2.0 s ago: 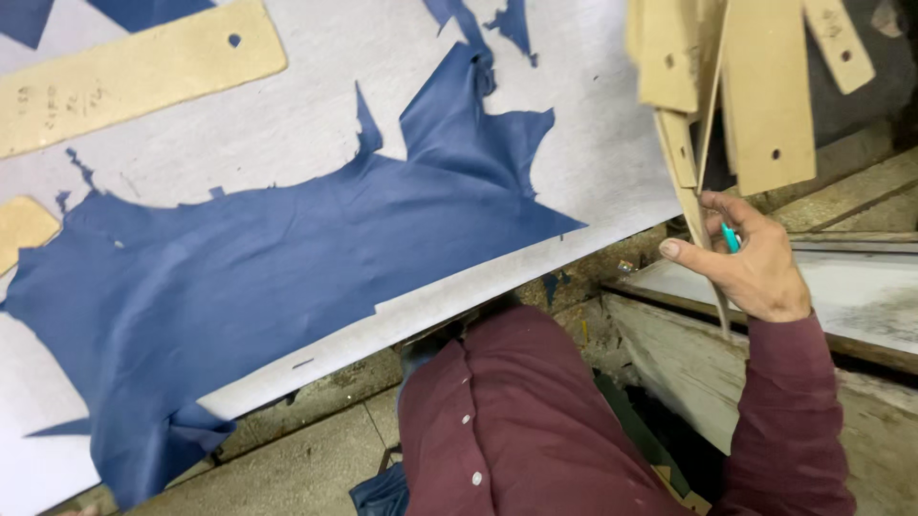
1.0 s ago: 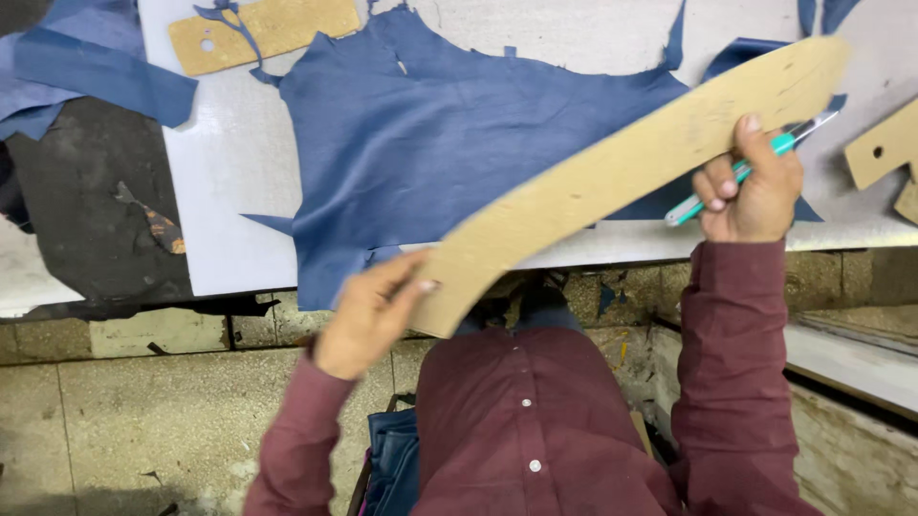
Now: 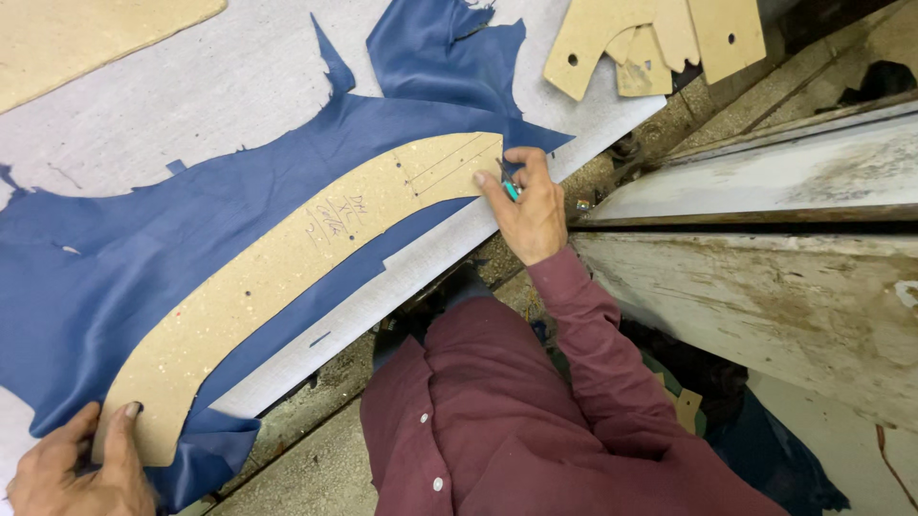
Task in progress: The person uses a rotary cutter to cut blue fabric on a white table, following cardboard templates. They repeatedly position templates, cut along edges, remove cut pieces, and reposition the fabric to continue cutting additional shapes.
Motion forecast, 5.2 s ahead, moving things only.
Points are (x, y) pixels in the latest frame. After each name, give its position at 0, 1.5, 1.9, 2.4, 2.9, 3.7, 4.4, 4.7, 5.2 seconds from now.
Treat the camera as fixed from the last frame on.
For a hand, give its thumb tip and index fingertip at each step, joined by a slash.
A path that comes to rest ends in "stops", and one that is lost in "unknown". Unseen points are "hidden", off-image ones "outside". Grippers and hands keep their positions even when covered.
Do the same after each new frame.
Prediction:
long curved cardboard template: (287, 258) (264, 261) (271, 259) (271, 258) (270, 262) (283, 260) (287, 247) (290, 242) (281, 252)
teal craft knife: (509, 188) (287, 267) (286, 268) (280, 268) (280, 274) (529, 196) (536, 184) (533, 189) (526, 195)
large blue leather sheet: (215, 229) (197, 218) (231, 204) (216, 213) stops
left hand: (123, 427)/(86, 425) (83, 458)/(60, 450) outside (168, 467)/(134, 467) (182, 431)/(117, 419) (151, 452)/(86, 454) (170, 454)/(104, 449) (168, 458)/(103, 454) (160, 472)/(104, 476)
right hand: (484, 178)/(512, 159) (284, 294)/(250, 264) (285, 293)/(253, 265) (285, 286)/(249, 260) (278, 291)/(241, 265) (508, 192)/(507, 165) (510, 185)/(514, 176) (503, 172)/(512, 170) (500, 183)/(499, 162)

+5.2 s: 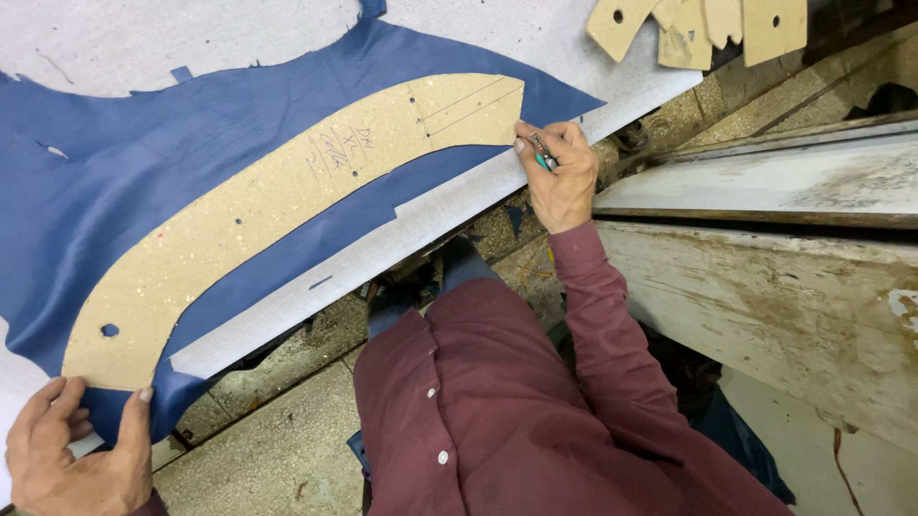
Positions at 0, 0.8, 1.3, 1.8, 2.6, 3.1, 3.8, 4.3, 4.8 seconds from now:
teal craft knife: (544, 158) (553, 158) (528, 238) (510, 217) hidden hidden (229, 293) (305, 220) (337, 217)
large blue leather sheet: (215, 143) (215, 143) (224, 128) (196, 143) stops
left hand: (138, 406)/(77, 404) (9, 359)/outside outside (147, 278)/(115, 249) (146, 288)/(218, 205) (174, 343)/(231, 218) (187, 343)/(204, 237) (151, 336)/(199, 256) (240, 244)/(296, 174)
right hand: (518, 143)/(520, 120) (529, 151)/(542, 110) (506, 235)/(519, 208) (503, 217)/(506, 193) (139, 384)/(103, 366) (206, 396)/(153, 365) (206, 374)/(164, 364) (255, 287)/(217, 275) (281, 296)/(256, 282)

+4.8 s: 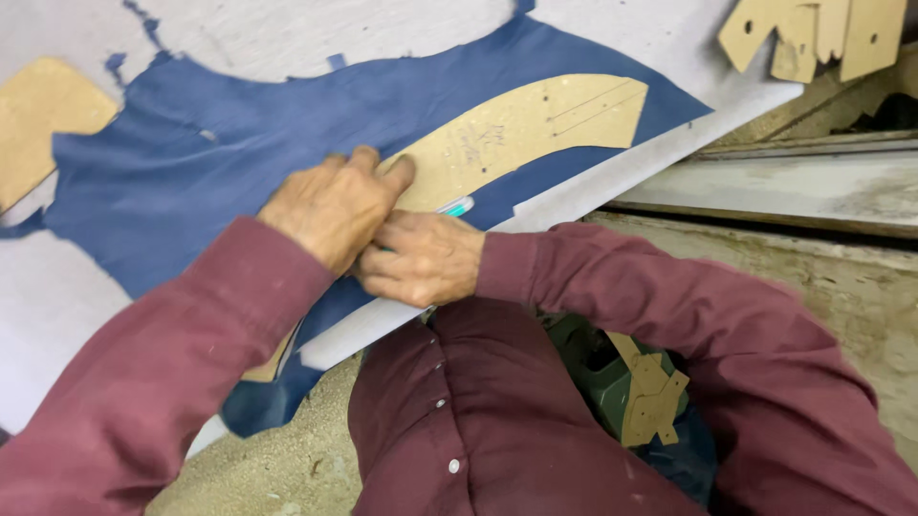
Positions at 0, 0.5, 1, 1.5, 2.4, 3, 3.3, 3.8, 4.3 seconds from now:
teal craft knife: (450, 211) (595, 158) (661, 166) (644, 156) (685, 151) (253, 204) (248, 221) (395, 146) (432, 142)
left hand: (354, 233)/(413, 165) (384, 182)/(457, 149) (455, 163)/(533, 135) (522, 150)/(559, 121) (592, 153)/(590, 107) (429, 298)/(308, 267) (448, 297)/(334, 263) (439, 315)/(322, 272) (490, 288)/(392, 229)
right hand: (392, 287)/(370, 273) (518, 199)/(507, 182) (577, 187)/(576, 165) (638, 153)/(651, 134) (676, 133)/(681, 121) (242, 301)/(203, 308) (246, 327)/(195, 329) (331, 217)/(283, 202) (349, 211)/(320, 189)

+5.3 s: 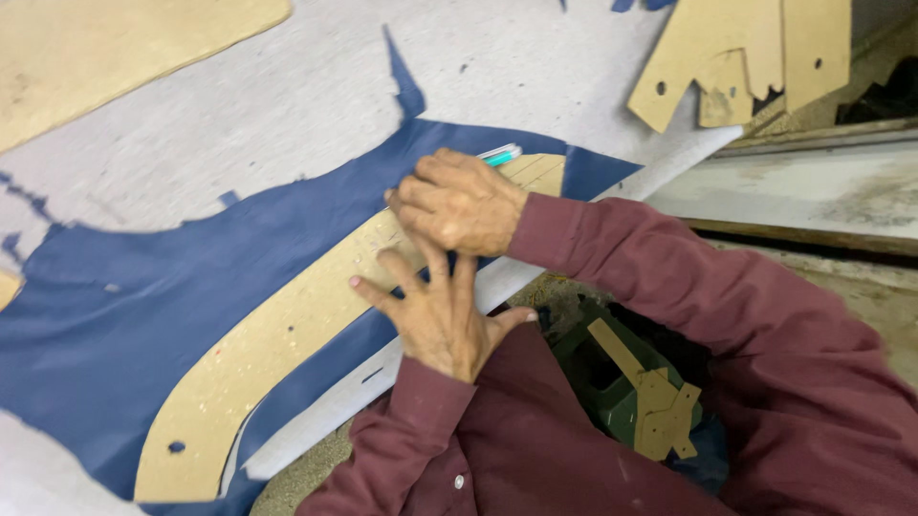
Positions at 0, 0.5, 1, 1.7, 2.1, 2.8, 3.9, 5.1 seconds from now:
long curved cardboard template: (337, 287) (337, 287) (337, 287) (342, 245) (537, 58) (804, 10) (116, 287) outside
teal craft knife: (495, 158) (643, 174) (599, 220) (478, 167) (655, 104) (858, 179) (404, 349) hidden
curved blue leather panel: hidden hidden hidden (216, 414) (343, 306) hidden outside hidden
irregular blue leather strip: hidden hidden hidden (389, 275) (427, 247) outside outside hidden
left hand: (530, 321)/(457, 237) (509, 330)/(460, 225) (332, 369)/(273, 330) (216, 488)/(197, 502) (285, 367)/(252, 366) unknown
right hand: (412, 218)/(391, 191) (553, 174)/(541, 153) (567, 211)/(581, 182) (442, 208)/(446, 158) (606, 58)/(623, 66) (845, 119)/(836, 124) (364, 358)/(371, 310) unknown

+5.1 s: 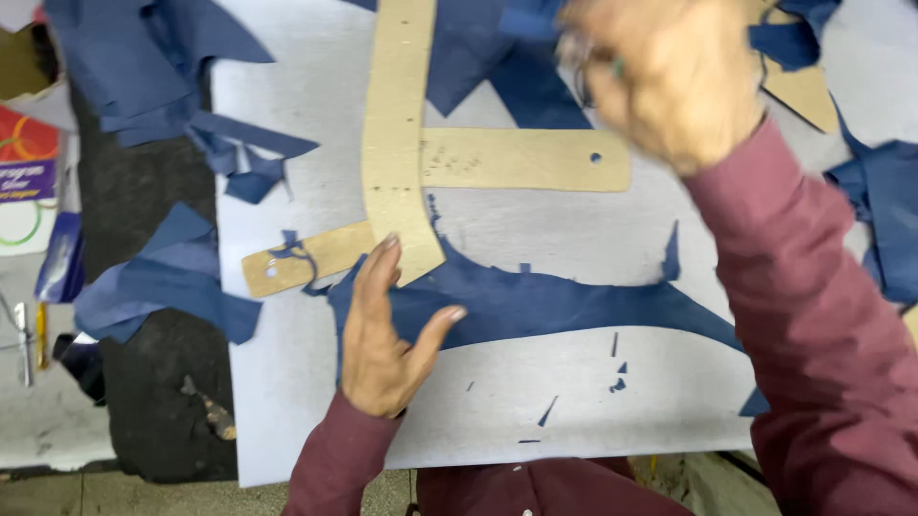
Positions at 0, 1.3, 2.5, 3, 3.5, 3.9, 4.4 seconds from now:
teal craft knife: hidden hidden outside outside (651, 393) (694, 392) (596, 406)
irregular blue leather strip: hidden (725, 174) (736, 308) (558, 373) (568, 365) (543, 385) (543, 385)
left hand: (455, 308)/(388, 242) (51, 94)/(41, 115) (522, 320)/(535, 316) (414, 391)/(434, 376) (591, 469)/(566, 368) (554, 475)/(519, 374) (446, 414)/(442, 395)

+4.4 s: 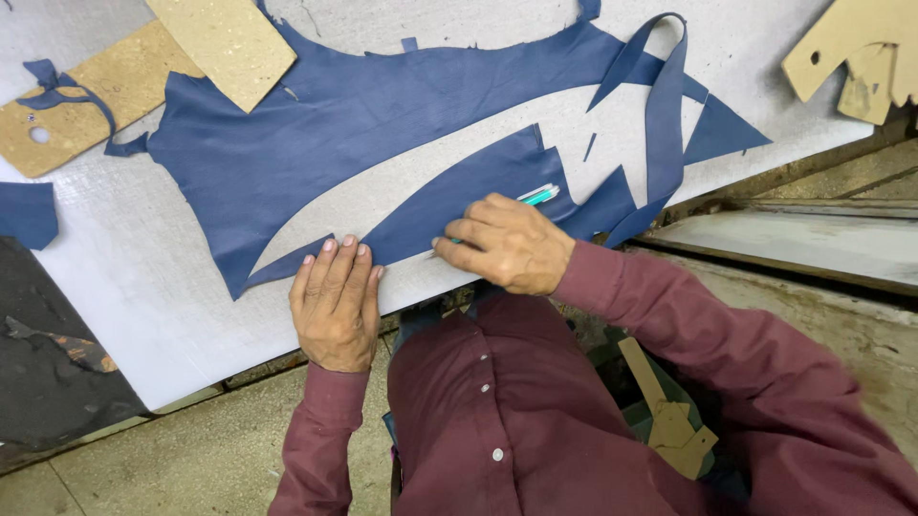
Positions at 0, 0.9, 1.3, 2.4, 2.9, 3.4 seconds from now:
teal craft knife: (534, 198) (566, 149) (543, 151) hidden (519, 218) (504, 168)
left hand: (378, 269)/(365, 248) (362, 275)/(352, 257) (363, 276)/(355, 263) (368, 281)/(366, 264) (388, 271)/(377, 248) (402, 291)/(407, 251)
right hand: (464, 254)/(438, 239) (572, 154)/(566, 138) (546, 161)/(550, 138) (426, 289)/(416, 250) (527, 226)/(523, 209) (427, 227)/(406, 212)

